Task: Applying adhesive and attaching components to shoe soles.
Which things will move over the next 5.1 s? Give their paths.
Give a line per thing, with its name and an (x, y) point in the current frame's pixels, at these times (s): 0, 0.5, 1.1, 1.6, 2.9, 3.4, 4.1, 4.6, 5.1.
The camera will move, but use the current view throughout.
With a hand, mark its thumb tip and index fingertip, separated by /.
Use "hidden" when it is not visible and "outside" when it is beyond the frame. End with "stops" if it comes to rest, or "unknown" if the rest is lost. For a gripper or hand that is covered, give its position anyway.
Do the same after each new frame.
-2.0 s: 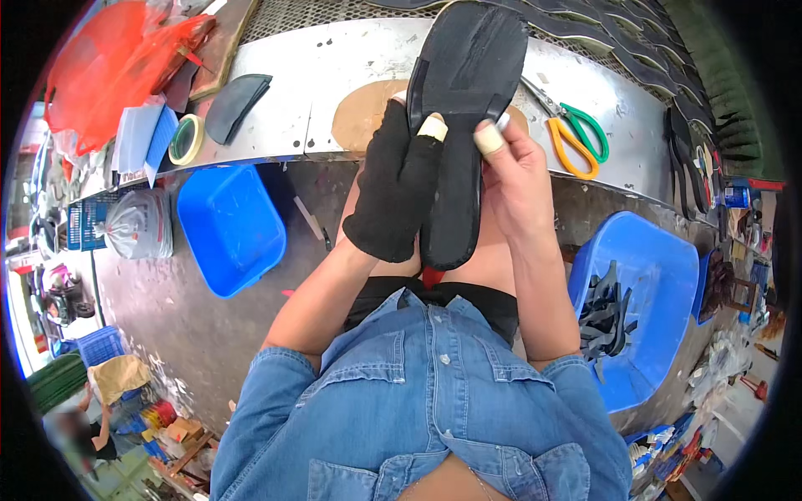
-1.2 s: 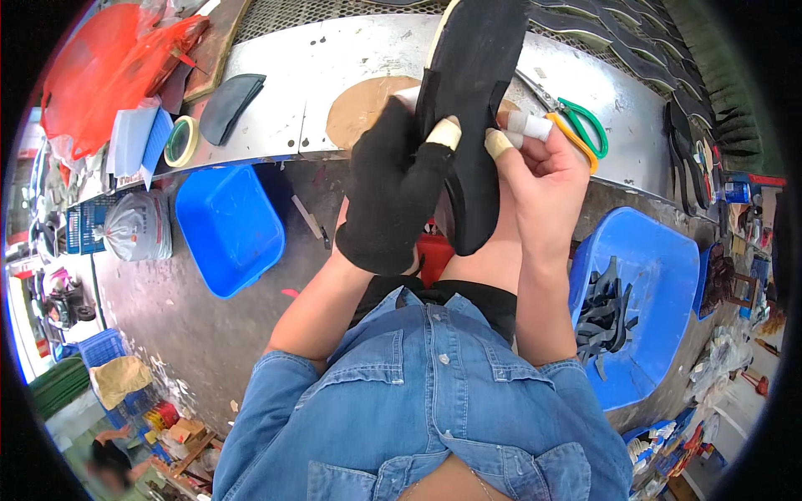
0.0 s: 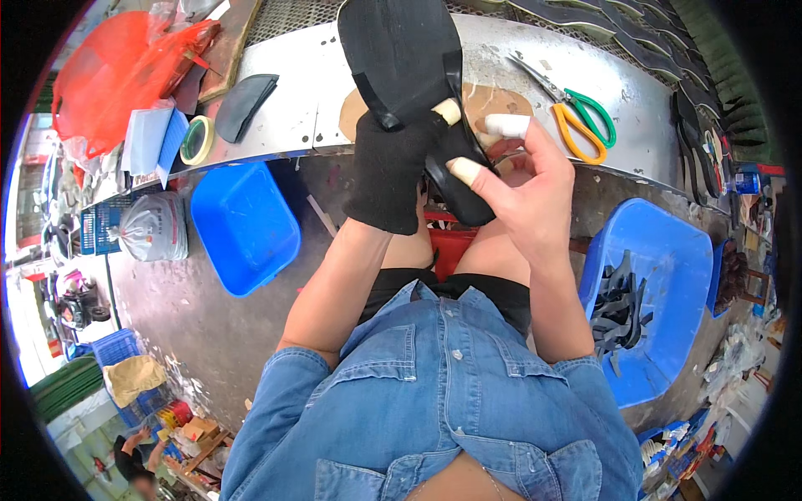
black shoe sole with strap attached: (426, 100) (468, 79) (718, 76) hidden outside (705, 470) hidden hidden hidden
left hand: (445, 112)/(445, 95) (463, 81)/(471, 80) unknown
right hand: (474, 152)/(488, 130) (501, 116)/(511, 105) (736, 117)/(728, 111) unknown

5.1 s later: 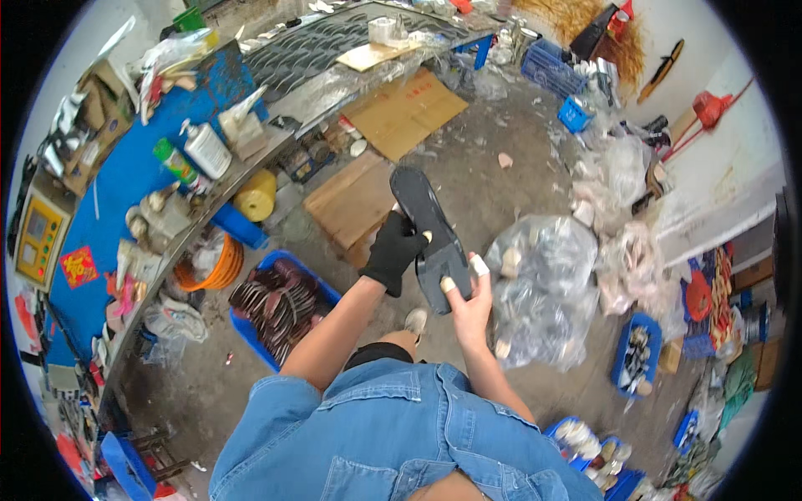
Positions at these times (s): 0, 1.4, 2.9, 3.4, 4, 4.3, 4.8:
black shoe sole with strap attached: (434, 238) (377, 18) (393, 39) (393, 27) (392, 41) (387, 34) (391, 18)
glue brush with wooden handle: hidden hidden (416, 37) (433, 17) (416, 21) (425, 18) (416, 7)
clear plastic glue pot cover: hidden (403, 18) (421, 24) stops
left hand: (429, 232)/(421, 209) (373, 12)/(377, 15) (387, 34)/(385, 41) (386, 24)/(385, 27) (381, 39)/(381, 42) (377, 31)/(377, 34) (382, 15)/(381, 19)
right hand: (448, 283)/(467, 261) (406, 28)/(409, 24) (420, 42)/(419, 39) (434, 19)/(433, 20) (415, 25)/(412, 25) (419, 23)/(418, 22) (416, 10)/(412, 11)

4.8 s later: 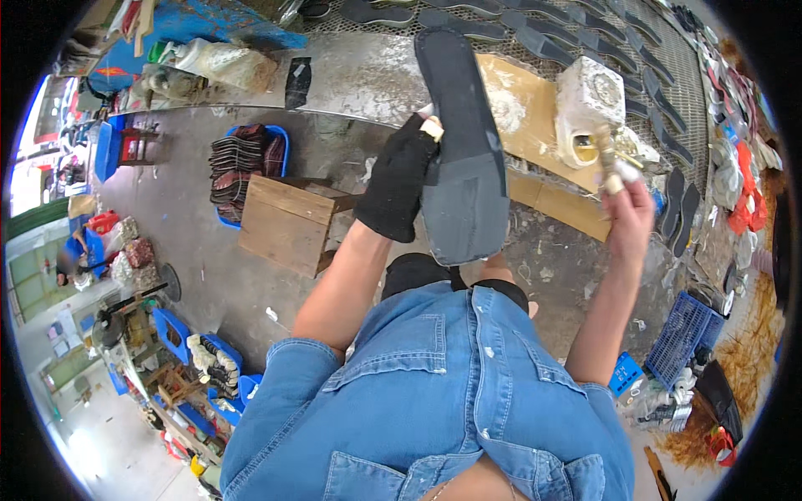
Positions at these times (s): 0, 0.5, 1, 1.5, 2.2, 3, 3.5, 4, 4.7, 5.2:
black shoe sole with strap attached: (464, 148) (479, 167) (485, 165) (486, 166) (490, 154) (402, 140) (419, 202) (439, 275) (372, 332) (361, 321)
glue brush with wooden handle: (614, 182) (541, 182) (545, 183) (545, 169) (551, 193) (623, 205) (615, 191) stops
clear plastic glue pot cover: (647, 164) (647, 164) (647, 164) (647, 164) (647, 164) (647, 164) (650, 170) (679, 190) (660, 185) (601, 132)
left hand: (431, 123)/(448, 117) (455, 148)/(453, 131) (460, 147)/(460, 130) (459, 138)/(463, 125) (458, 135)/(461, 115) (371, 123)/(378, 104) (388, 199)/(392, 168) (404, 297)/(402, 252) (338, 348)/(347, 311) (324, 340)/(330, 309)
right hand: (608, 182)/(606, 166) (542, 192)/(553, 189) (536, 191)/(548, 183) (539, 180)/(544, 163) (547, 196)/(552, 189) (621, 209)/(624, 204) (638, 182)/(648, 175) (683, 187)/(680, 176) (674, 179)/(677, 177) (590, 149)/(591, 141)

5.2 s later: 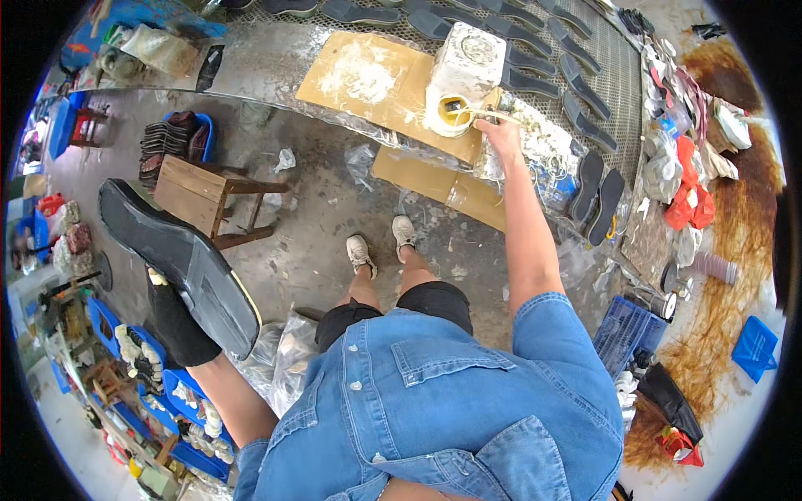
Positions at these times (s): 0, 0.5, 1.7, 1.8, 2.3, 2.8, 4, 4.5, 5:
black shoe sole with strap attached: (186, 263) (202, 244) (176, 281) (155, 313) (109, 403) (58, 349) (22, 233) hidden hidden
clear plastic glue pot cover: (491, 106) (579, 144) (434, 110) (434, 110) (434, 110) hidden hidden hidden hidden
left hand: (150, 272)/(162, 248) (161, 253)/(176, 223) (160, 284)/(164, 255) (146, 313)/(148, 284) (116, 396)/(111, 384) (74, 359)/(77, 349) (26, 239)/(27, 237) unknown
right hand: (475, 123)/(479, 116) (570, 157)/(560, 137) (468, 90)/(494, 86) (464, 94)/(488, 82) (125, 399)/(124, 390) (68, 344)/(68, 341) (28, 229)/(29, 230) unknown

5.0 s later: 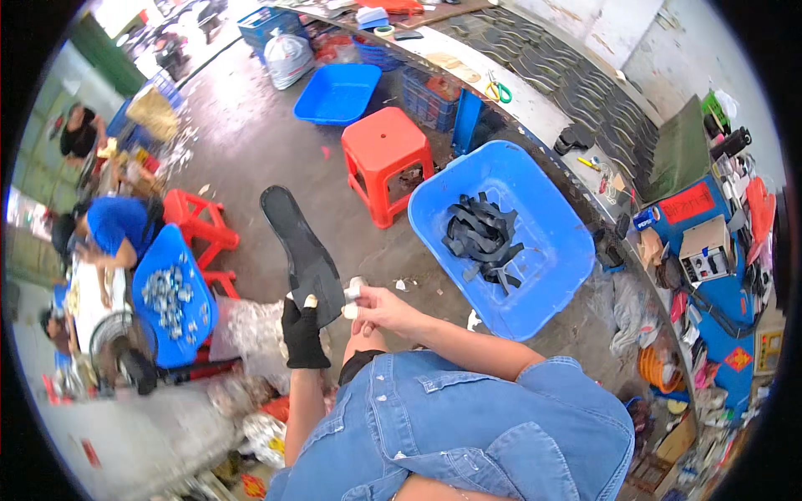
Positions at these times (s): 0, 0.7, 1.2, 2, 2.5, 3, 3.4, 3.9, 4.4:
black shoe sole with strap attached: (305, 257) (442, 96) (496, 96) (461, 24) (444, 6) (432, 10) stops
black wedge sole with olive heel: hidden hidden (458, 21) (458, 21) (458, 21) (456, 21) (447, 38) (447, 50) (447, 50)
left hand: (309, 297)/(306, 284) (323, 140)/(326, 147) (342, 61)/(343, 65) (358, 62)/(356, 65) (365, 61)/(365, 64) (368, 79)/(369, 82) (381, 50)/(385, 51) (418, 50)/(421, 53) (426, 41)/(429, 44)
right hand: (348, 312)/(340, 306) (442, 131)/(445, 130) (489, 123)/(492, 123) (463, 39)/(463, 41) (446, 16)/(446, 17) (453, 27)/(463, 19) (454, 42)/(461, 33) (480, 104)/(488, 106) (500, 161)/(502, 168)

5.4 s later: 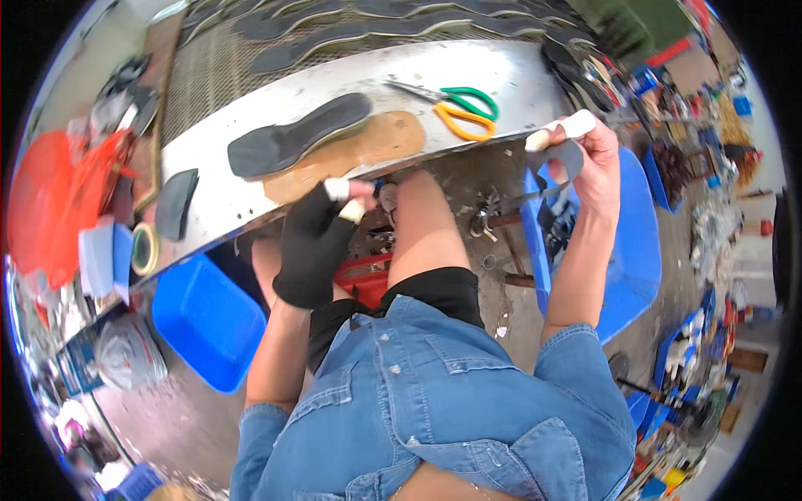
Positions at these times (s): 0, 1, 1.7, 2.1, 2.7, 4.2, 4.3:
black wedge sole with olive heel: (298, 135) (298, 135) (302, 111) (321, 54) (407, 188) (492, 82) (533, 88)
black strap piece: (558, 160) (290, 202) (263, 213) (248, 184) (244, 165) (250, 159) (252, 159)
left hand: (356, 207)/(366, 196) (281, 201)/(303, 186) (240, 213)/(267, 195) (231, 185)/(254, 165) (238, 161)/(262, 134) (220, 175)/(244, 148) (221, 172)/(244, 146)
right hand: (561, 140)/(559, 137) (353, 143)/(341, 103) (337, 111)/(361, 102) (363, 98)/(378, 80) (331, 166)/(334, 121) (459, 98)/(439, 76) (509, 87)/(506, 76)

